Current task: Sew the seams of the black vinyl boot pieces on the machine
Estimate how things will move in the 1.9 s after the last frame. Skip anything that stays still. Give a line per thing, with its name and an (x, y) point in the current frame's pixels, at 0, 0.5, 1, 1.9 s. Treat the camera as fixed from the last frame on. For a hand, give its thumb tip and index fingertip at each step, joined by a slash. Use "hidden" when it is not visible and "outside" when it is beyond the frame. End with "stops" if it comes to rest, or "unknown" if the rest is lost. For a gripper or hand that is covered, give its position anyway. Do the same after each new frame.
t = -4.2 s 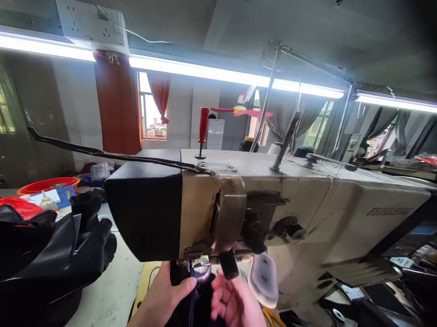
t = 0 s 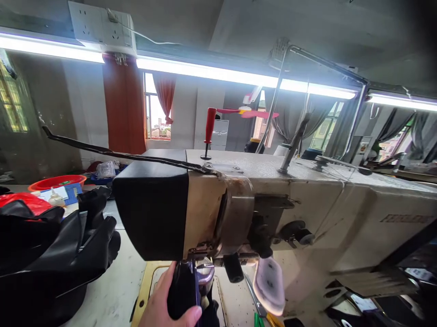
black vinyl boot piece: hidden (186, 290) (180, 317) outside

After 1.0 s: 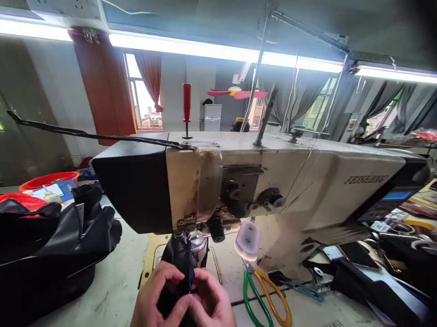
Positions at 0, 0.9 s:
black vinyl boot piece: (178, 277) (181, 285)
right hand: (186, 297)/(184, 277) (188, 295)/(185, 304)

